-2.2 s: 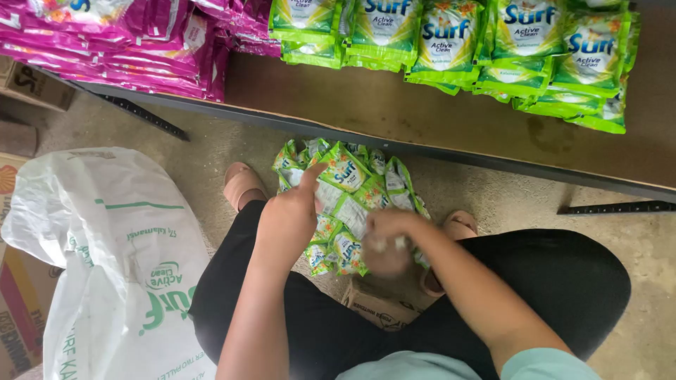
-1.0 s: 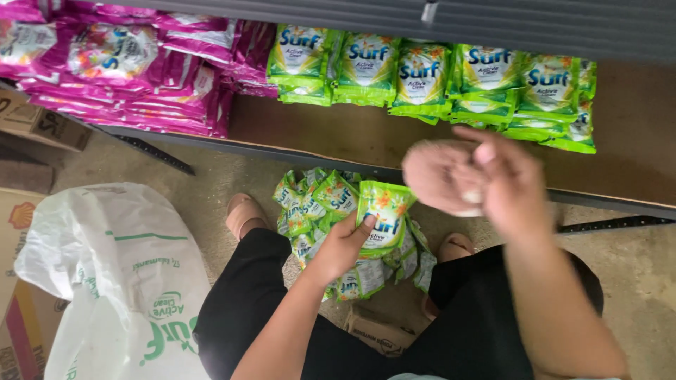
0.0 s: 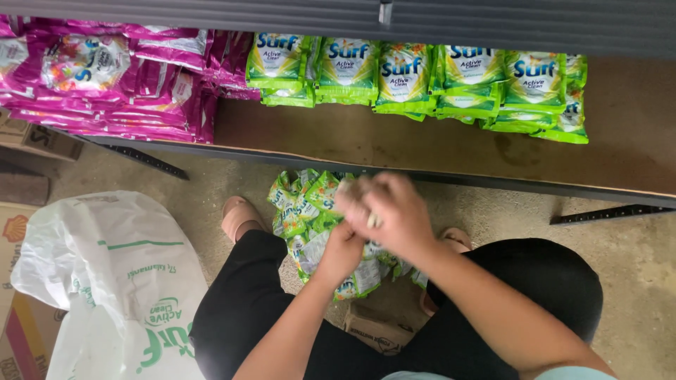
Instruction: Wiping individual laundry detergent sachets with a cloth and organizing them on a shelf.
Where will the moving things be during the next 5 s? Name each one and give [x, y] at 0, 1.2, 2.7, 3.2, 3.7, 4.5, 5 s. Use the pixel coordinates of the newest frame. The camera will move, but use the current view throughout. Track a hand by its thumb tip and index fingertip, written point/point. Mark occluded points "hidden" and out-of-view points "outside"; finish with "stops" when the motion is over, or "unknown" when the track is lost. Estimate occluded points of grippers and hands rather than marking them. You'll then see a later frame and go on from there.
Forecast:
pinkish-brown wiping cloth: [359, 204] [360, 196] [403, 151] [359, 181] [344, 216] [351, 218] [386, 190]
green Surf detergent sachet strip: [364, 229] [349, 226] [344, 206] [332, 206] [317, 193] [313, 192] [326, 206]
left hand: [366, 220]/[374, 219] [333, 206]/[344, 192] [327, 206]/[336, 213] [309, 193]/[347, 188] [301, 194]/[344, 192] [289, 191]/[330, 179] [293, 194]/[324, 189]
right hand: [353, 212]/[367, 196] [358, 214]/[369, 198] [397, 168]/[408, 125] [348, 208]/[349, 181] [344, 243]/[329, 221] [349, 240]/[342, 223] [384, 175]/[383, 171]

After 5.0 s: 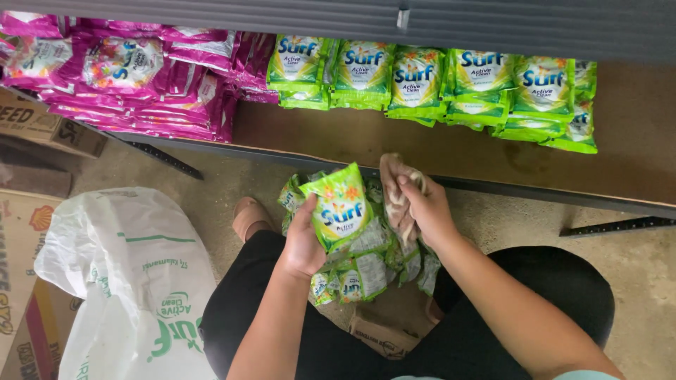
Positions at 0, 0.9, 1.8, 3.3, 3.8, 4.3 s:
pinkish-brown wiping cloth: [399, 195] [374, 191] [403, 211] [368, 194] [371, 200] [375, 205]
green Surf detergent sachet strip: [340, 208] [349, 214] [319, 197] [349, 220] [345, 208] [344, 207]
left hand: [308, 196]/[338, 192] [337, 203]/[349, 203] [286, 179]/[324, 169] [310, 222]/[359, 238] [291, 213]/[324, 239] [286, 192]/[347, 180]
right hand: [398, 181]/[396, 176] [367, 208]/[370, 185] [416, 184]/[378, 174] [371, 212]/[361, 185] [368, 220]/[364, 196] [368, 219]/[369, 189]

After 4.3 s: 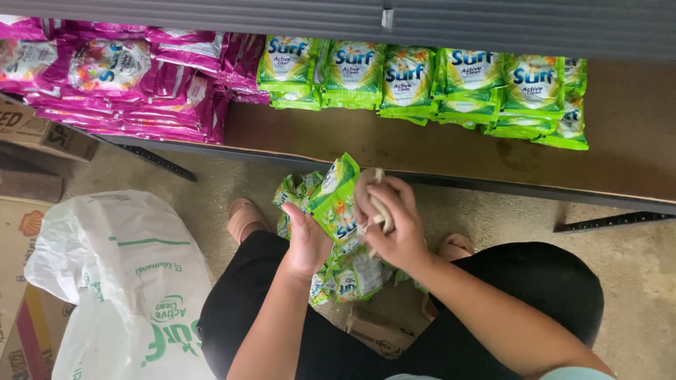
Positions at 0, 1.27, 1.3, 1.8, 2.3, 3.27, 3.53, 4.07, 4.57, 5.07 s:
pinkish-brown wiping cloth: [372, 204] [352, 225] [352, 225] [356, 225] [372, 200] [353, 205] [357, 217] [359, 216] [359, 216] [362, 223]
green Surf detergent sachet strip: [340, 206] [329, 198] [327, 198] [332, 196] [330, 201] [331, 174] [343, 179] [345, 178] [350, 183] [354, 188]
left hand: [281, 191]/[344, 179] [263, 175]/[318, 181] [262, 178]/[314, 182] [287, 200]/[325, 199] [264, 191]/[330, 167] [342, 193]/[346, 193] [348, 201]/[344, 208] [352, 203]/[350, 210] [353, 203]/[365, 209] [307, 197]/[361, 202]
right hand: [365, 218]/[366, 188] [348, 245]/[348, 228] [348, 245]/[350, 230] [357, 243]/[351, 229] [366, 217]/[364, 193] unknown

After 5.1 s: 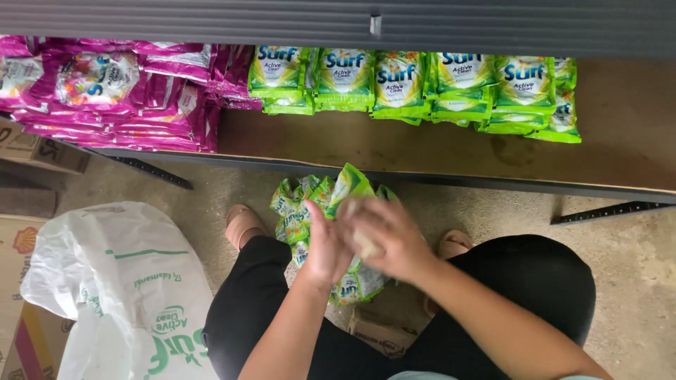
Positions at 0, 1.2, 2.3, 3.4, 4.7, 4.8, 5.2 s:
pinkish-brown wiping cloth: [359, 226] [361, 246] [412, 245] [365, 243] [372, 228] stops
green Surf detergent sachet strip: [350, 191] [355, 199] [331, 214] [329, 201] [342, 198] stops
left hand: [303, 202]/[358, 204] [295, 209]/[353, 218] [275, 234]/[312, 180] [297, 193]/[340, 175] [318, 206]/[362, 195] [320, 207]/[368, 201] [326, 211]/[368, 204]
right hand: [358, 241]/[349, 213] [358, 257]/[357, 233] [425, 238]/[374, 195] [364, 257]/[357, 246] [368, 244]/[356, 238] [366, 243]/[355, 237] [365, 239]/[355, 239]

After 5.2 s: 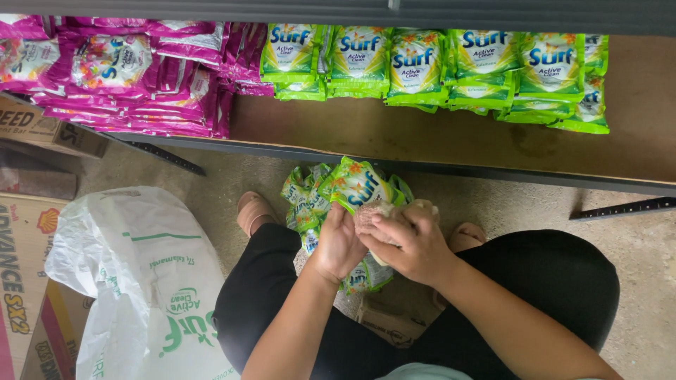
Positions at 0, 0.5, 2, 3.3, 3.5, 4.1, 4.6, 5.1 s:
pinkish-brown wiping cloth: [382, 223] [364, 237] [392, 205] [407, 192] [376, 226] [383, 202] [413, 213] [410, 221]
green Surf detergent sachet strip: [357, 189] [345, 188] [356, 204] [357, 190] [380, 191] [352, 200] [323, 196] [345, 205]
left hand: [335, 202]/[379, 196] [304, 190]/[344, 176] [351, 213]/[363, 201] [355, 212]/[373, 220] [344, 209]/[390, 220] [294, 197]/[354, 183] [256, 196]/[307, 166] [306, 181]/[335, 186]
right hand: [375, 231]/[365, 231] [363, 246]/[352, 242] [390, 225]/[381, 187] [390, 204]/[392, 170] [370, 240]/[365, 214] [378, 218]/[376, 187] [415, 176]/[399, 182] [417, 190]/[399, 195]

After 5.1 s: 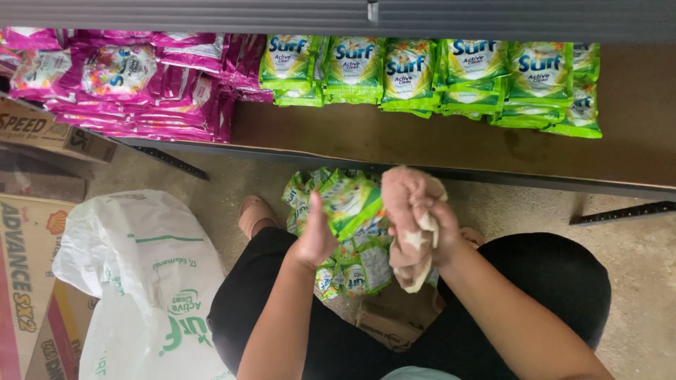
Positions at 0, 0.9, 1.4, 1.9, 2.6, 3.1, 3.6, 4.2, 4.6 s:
pinkish-brown wiping cloth: [411, 224] [406, 197] [391, 208] [377, 225] [400, 199] [383, 204] [372, 221] [375, 226] [369, 230]
green Surf detergent sachet strip: [348, 207] [364, 205] [350, 202] [373, 191] [360, 197] [363, 192] [347, 184] [338, 182] [351, 186]
left hand: [310, 183]/[339, 189] [355, 231]/[348, 259] [383, 252]/[349, 254] [330, 226]/[380, 218] [302, 210]/[363, 181] [323, 210]/[356, 220] [278, 209]/[349, 164] [261, 199]/[330, 159] [286, 218]/[346, 173]
right hand: [418, 193]/[401, 198] [393, 206]/[399, 185] [379, 222]/[380, 197] [369, 237]/[373, 203] [384, 204]/[395, 172] [374, 212]/[375, 183] [368, 230]/[360, 216] [364, 238]/[358, 220] [365, 241]/[364, 217]

